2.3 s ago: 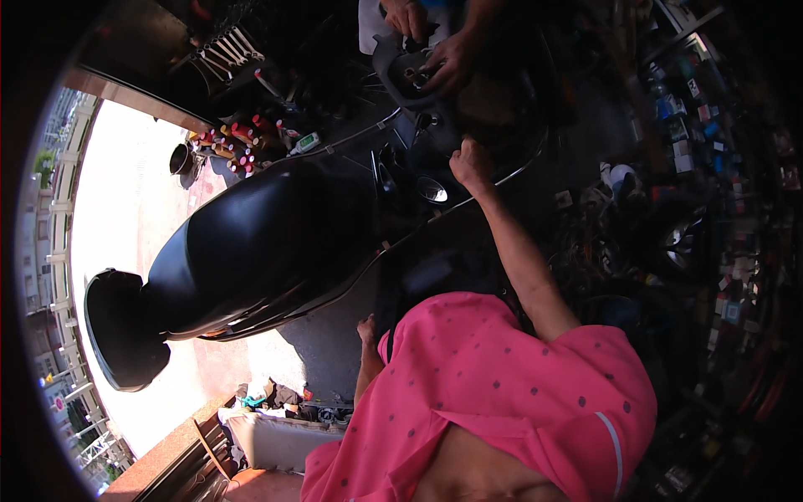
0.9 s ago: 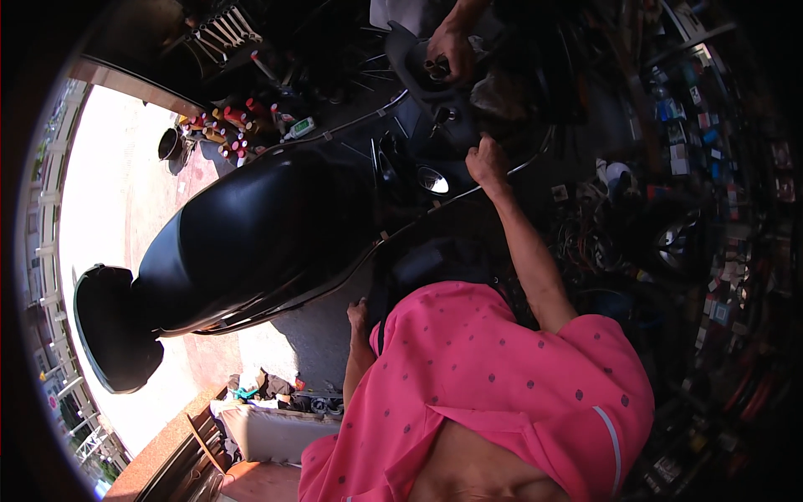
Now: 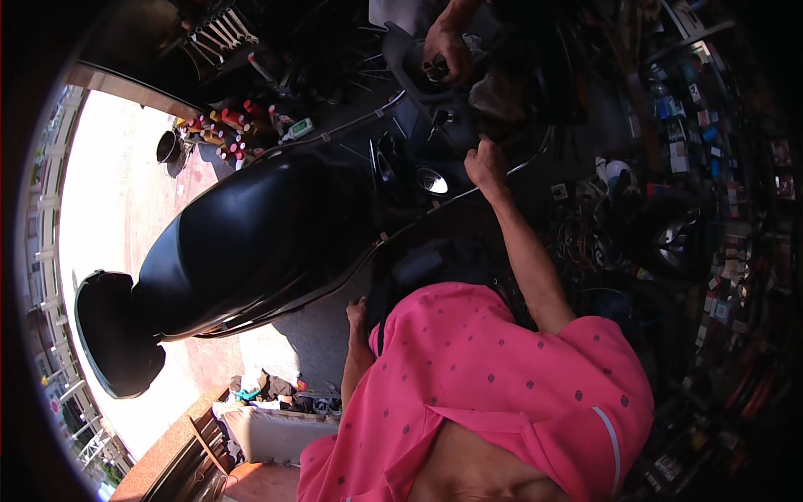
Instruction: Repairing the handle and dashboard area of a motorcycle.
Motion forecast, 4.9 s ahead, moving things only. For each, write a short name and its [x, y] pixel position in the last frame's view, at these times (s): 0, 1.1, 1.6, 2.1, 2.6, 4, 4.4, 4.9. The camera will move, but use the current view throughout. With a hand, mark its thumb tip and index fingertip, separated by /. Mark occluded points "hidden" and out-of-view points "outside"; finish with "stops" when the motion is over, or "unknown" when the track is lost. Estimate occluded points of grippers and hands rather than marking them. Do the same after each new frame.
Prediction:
left hand: [365, 297]/[361, 299] [365, 293]/[361, 295] [356, 291]/[353, 292] [427, 82]/[433, 90] [433, 64]/[439, 76] [359, 297]/[350, 301] stops
right hand: [478, 151]/[480, 148] [477, 152]/[479, 142] [472, 152]/[473, 150] [457, 149]/[468, 144] [454, 147]/[463, 143] [475, 148]/[480, 143] [471, 142]/[479, 140] [473, 139]/[478, 143]

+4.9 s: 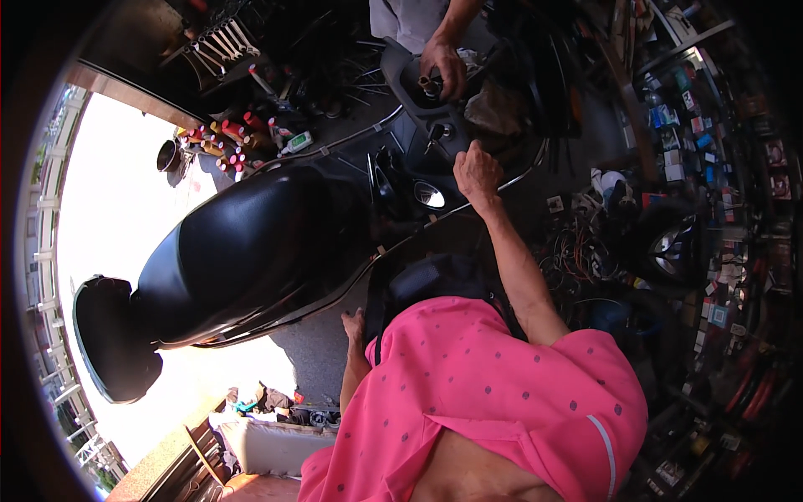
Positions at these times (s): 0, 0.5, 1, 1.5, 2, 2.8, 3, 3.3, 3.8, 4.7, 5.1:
left hand: [361, 308]/[346, 311] [361, 308]/[347, 310] [362, 308]/[346, 309] [362, 307]/[348, 309] [362, 307]/[347, 309] [362, 307]/[348, 308] [362, 307]/[348, 308] [363, 306]/[349, 308] [362, 307]/[348, 308] [361, 282]/[347, 285] [367, 303]/[355, 300]

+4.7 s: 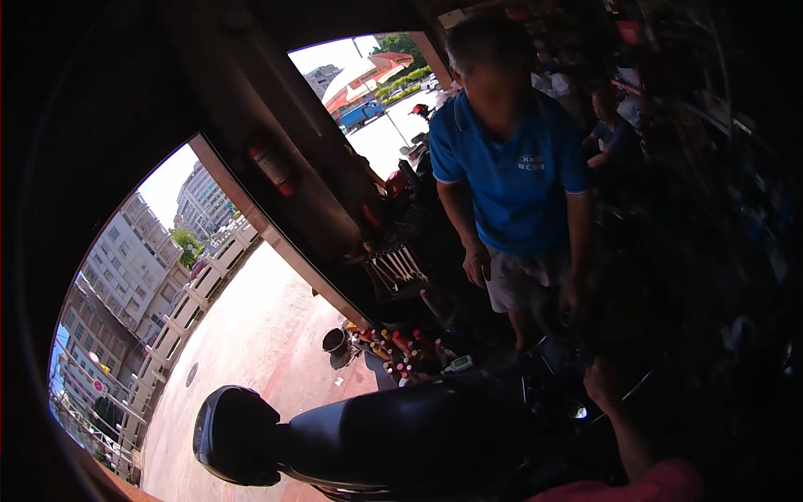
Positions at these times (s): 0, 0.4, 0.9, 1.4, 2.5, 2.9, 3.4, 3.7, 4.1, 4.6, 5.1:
left hand: [501, 482]/[488, 484] [502, 499]/[491, 497] stops

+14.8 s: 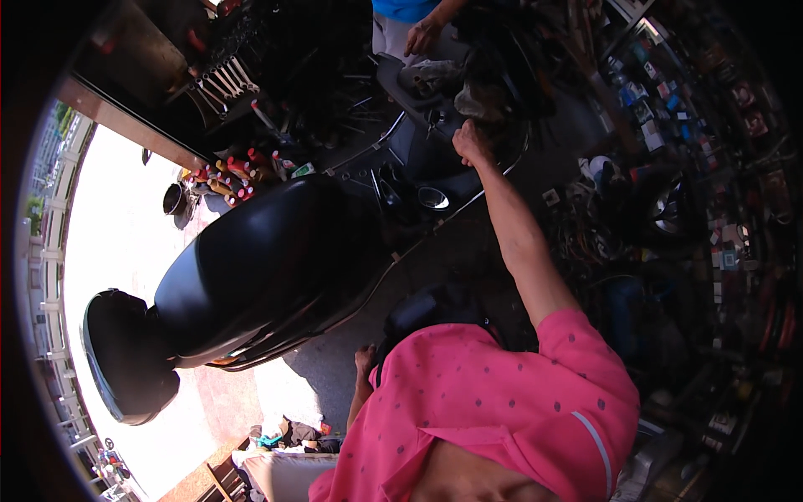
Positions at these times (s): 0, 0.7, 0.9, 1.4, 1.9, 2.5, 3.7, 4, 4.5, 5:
left hand: [374, 344]/[371, 347] [380, 347]/[377, 349] [385, 345]/[382, 349] [399, 336]/[394, 340] stops

